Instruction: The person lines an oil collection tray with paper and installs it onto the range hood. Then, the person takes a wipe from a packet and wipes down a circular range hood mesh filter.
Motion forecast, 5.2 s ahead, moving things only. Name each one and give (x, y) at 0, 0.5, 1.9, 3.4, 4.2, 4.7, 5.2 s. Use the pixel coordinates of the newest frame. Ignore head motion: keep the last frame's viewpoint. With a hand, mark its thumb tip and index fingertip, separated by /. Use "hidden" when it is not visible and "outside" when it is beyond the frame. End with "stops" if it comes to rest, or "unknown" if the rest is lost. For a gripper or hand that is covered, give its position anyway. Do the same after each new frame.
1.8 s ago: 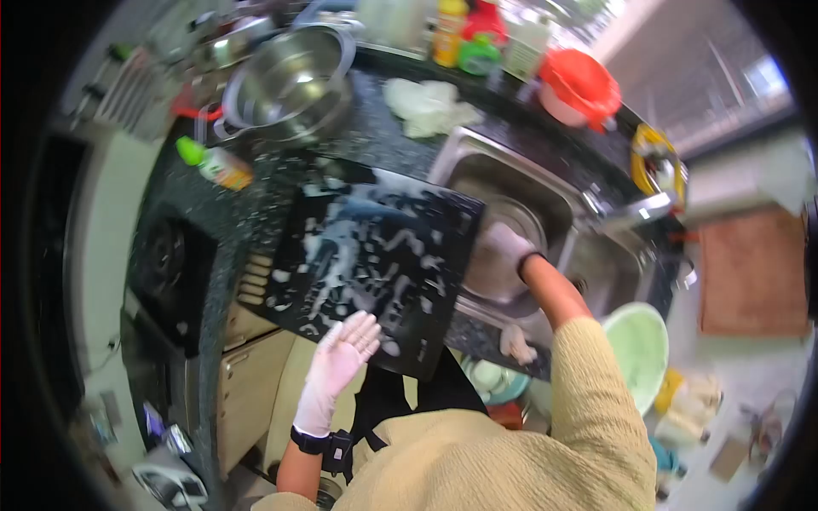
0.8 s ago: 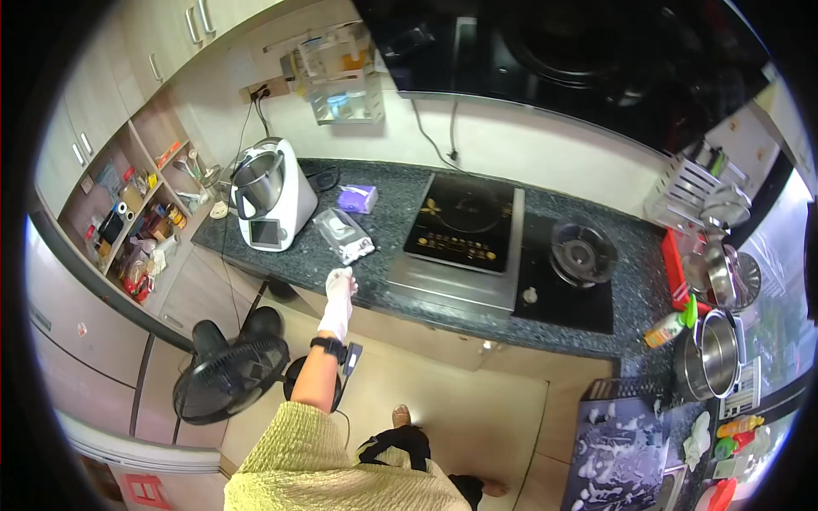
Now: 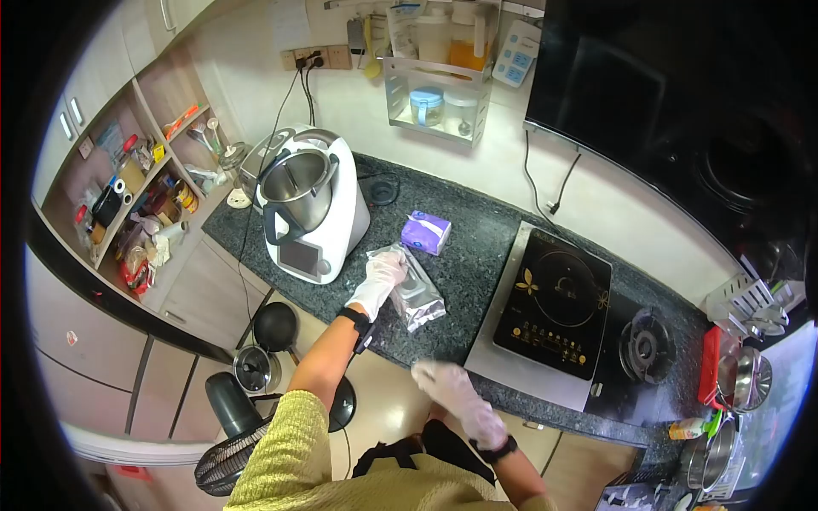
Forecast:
silver wipe packet: (409, 289) (405, 283) (406, 276) (538, 426) hidden hidden hidden
left hand: (404, 267)/(400, 267) (400, 251)/(398, 250) (398, 251)/(395, 250) outside outside outside outside
right hand: (417, 371)/(421, 373) (404, 273)/(407, 275) (405, 266)/(409, 269) outside outside outside outside

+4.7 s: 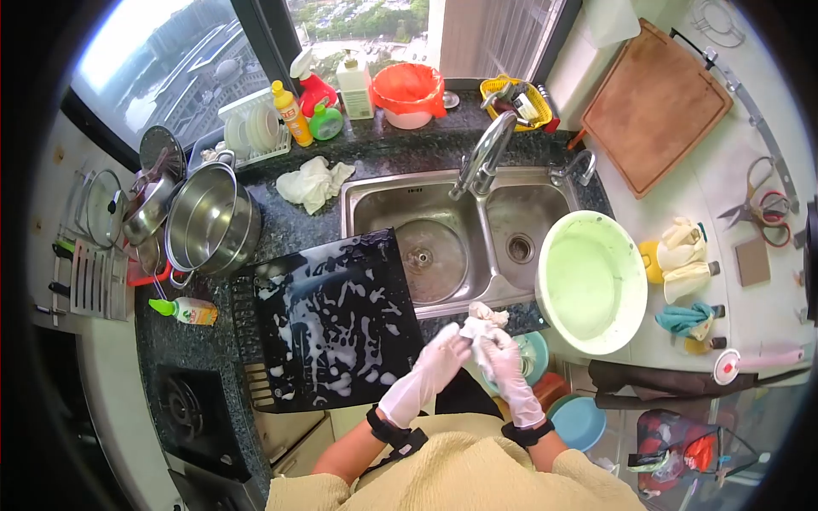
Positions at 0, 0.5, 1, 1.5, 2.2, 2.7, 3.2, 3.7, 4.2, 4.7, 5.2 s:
round metal mesh filter: (423, 258) (423, 258) (423, 258) (423, 255) (442, 228) (450, 232) (443, 260) (400, 278) (393, 278) (378, 266) (369, 251)
white wipe: (479, 337) (504, 295) (519, 280) (513, 275) (490, 228) (466, 233) (457, 239) (338, 261) (395, 237) (304, 250) (319, 243)
left hand: (450, 326)/(461, 324) (437, 281)/(436, 281) (423, 256)/(417, 260) (413, 257)/(411, 255) (438, 241)/(441, 243) (413, 263)/(397, 252) (400, 275)/(405, 258) (312, 282)/(327, 277) (315, 289)/(336, 281) (313, 284)/(328, 276) (302, 272)/(318, 264)
right hand: (483, 339)/(481, 335) (509, 294)/(508, 282) (524, 280)/(522, 271) (516, 276)/(517, 263) (492, 229)/(498, 223) (471, 247)/(473, 243) (465, 256)/(462, 242) (350, 300)/(346, 257) (409, 247)/(410, 219) (329, 255)/(317, 249) (339, 271)/(327, 265)

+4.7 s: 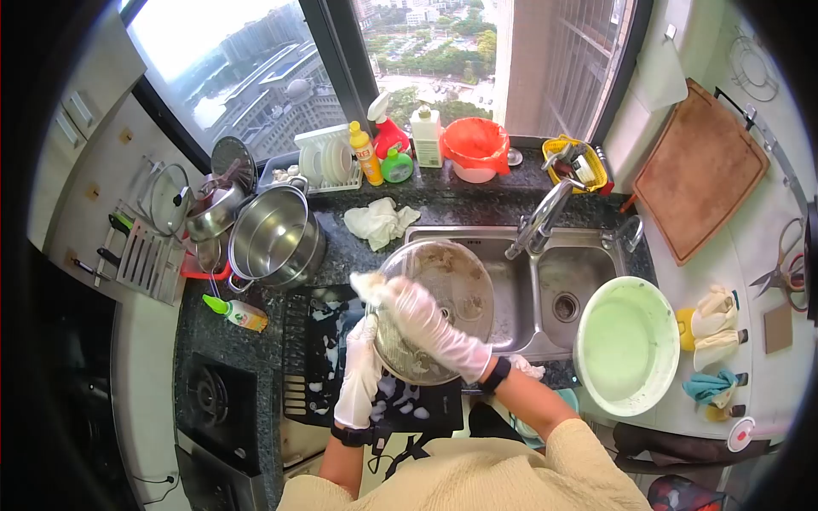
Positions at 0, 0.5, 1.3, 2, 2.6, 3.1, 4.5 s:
round metal mesh filter: (435, 312) (429, 298) (411, 274) (404, 293) (401, 286) (413, 303) (398, 301)
white wipe: (371, 287) (384, 283) (454, 266) (448, 246) (405, 241) (414, 234) (424, 295)
left hand: (372, 318)/(386, 313) (363, 305)/(379, 300) (343, 296)/(362, 287) (336, 314)/(353, 302) (342, 311)/(358, 304) (350, 320)/(365, 316) (326, 319)/(341, 309)
right hand: (392, 296)/(383, 289) (398, 310)/(389, 304) (456, 286)/(450, 275) (453, 262)/(451, 261) (400, 250)/(403, 244) (415, 253)/(415, 248) (438, 317)/(427, 300)

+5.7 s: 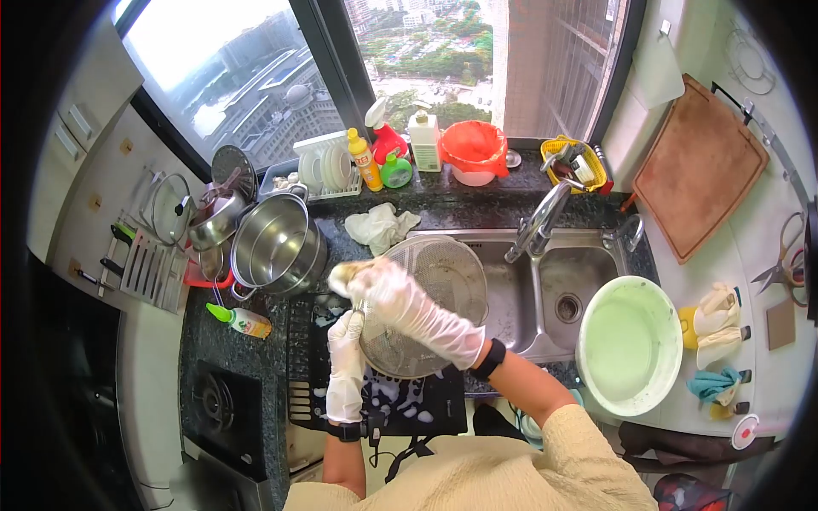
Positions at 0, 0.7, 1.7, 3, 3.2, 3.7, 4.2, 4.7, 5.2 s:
round metal mesh filter: (421, 305) (397, 282) (412, 283) (408, 287) (409, 288) (408, 291) (414, 293) (408, 295) (401, 280)
white wipe: (345, 276) (469, 269) (392, 238) (430, 256) (418, 281) (410, 288) (454, 278) (401, 341) (378, 343)
left hand: (358, 312)/(372, 311) (324, 306)/(338, 296) (359, 307)/(371, 295) (339, 311)/(352, 301) (345, 311)/(359, 301) (347, 312)/(361, 302) (346, 312)/(360, 303) (346, 316)/(359, 308) (335, 312)/(349, 301)
right hand: (385, 269)/(380, 267) (467, 277)/(468, 275) (389, 265)/(387, 260) (448, 261)/(427, 252) (442, 278)/(430, 264) (427, 296)/(417, 278) (468, 287)/(451, 277) (415, 336)/(405, 331) (392, 350)/(383, 346)

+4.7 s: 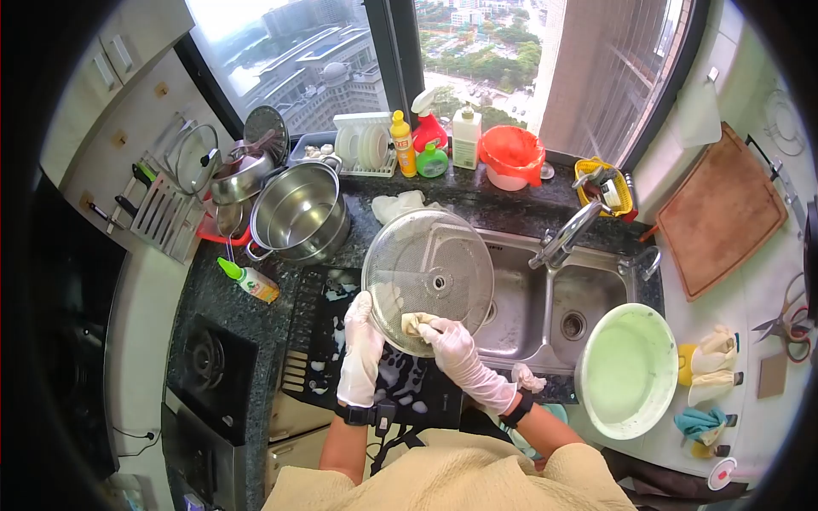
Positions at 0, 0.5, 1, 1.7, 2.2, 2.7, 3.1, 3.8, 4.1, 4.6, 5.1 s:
round metal mesh filter: (432, 282) (428, 266) (419, 242) (427, 248) (424, 267) (413, 278) (428, 292) (430, 299) (419, 292) stops
white wipe: (418, 326) (398, 323) (414, 306) (408, 324) (501, 246) (496, 230) (514, 249) (493, 234) (434, 221) (486, 217) (501, 276)
left hand: (367, 292)/(380, 286) (357, 286)/(371, 278) (352, 275)/(369, 264) (352, 277)/(369, 266) (348, 290)/(364, 279) (333, 291)/(344, 280) (343, 291)/(359, 286) (363, 284)/(377, 283) (383, 268)/(393, 267) (345, 269)/(357, 261) (335, 278)/(347, 271)
right hand: (433, 323)/(424, 316) (411, 333)/(402, 327) (424, 317)/(415, 311) (430, 338)/(420, 329) (508, 252)/(508, 245) (502, 238)/(505, 229) (505, 253)/(506, 240) (495, 244)/(493, 237) (444, 223)/(441, 220) (481, 219)/(476, 214) (493, 280)/(491, 272)

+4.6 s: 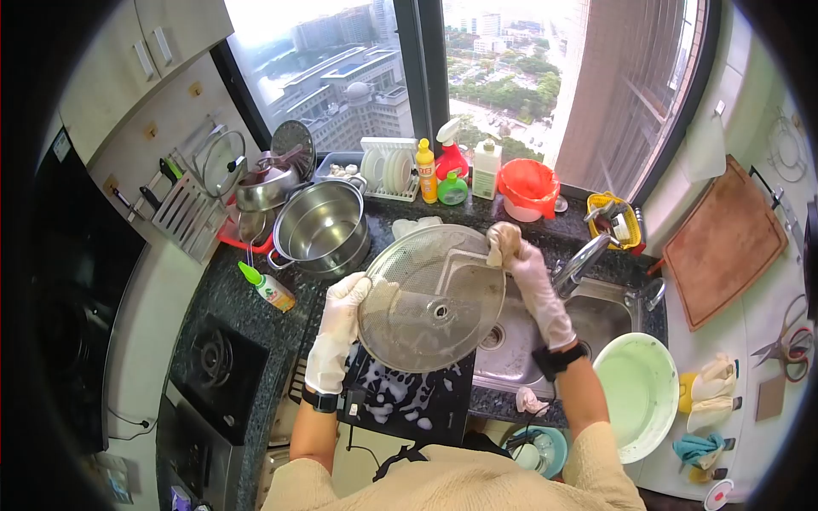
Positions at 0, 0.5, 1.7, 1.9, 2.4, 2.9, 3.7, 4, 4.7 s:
round metal mesh filter: (435, 303) (437, 306) (450, 222) (428, 220) (449, 236) (436, 270) (427, 299) (418, 315) (388, 374)
white wipe: (502, 244) (513, 300) (447, 306) (486, 287) (469, 304) (473, 325) (447, 310) (439, 323) (414, 334)
left hand: (372, 282)/(383, 276) (359, 290)/(371, 285) (403, 284)/(405, 270) (393, 289)/(392, 272) (411, 293)/(420, 278) (410, 326)/(419, 304) (405, 356)/(411, 332) (403, 374)/(405, 350) (380, 434)/(379, 405)
right hand: (498, 246)/(494, 241) (505, 304)/(504, 296) (436, 307)/(442, 300) (475, 288)/(482, 281) (474, 312)/(481, 302) (478, 332)/(476, 316) (487, 329)/(479, 315) (463, 330)/(460, 301) (421, 351)/(414, 336)

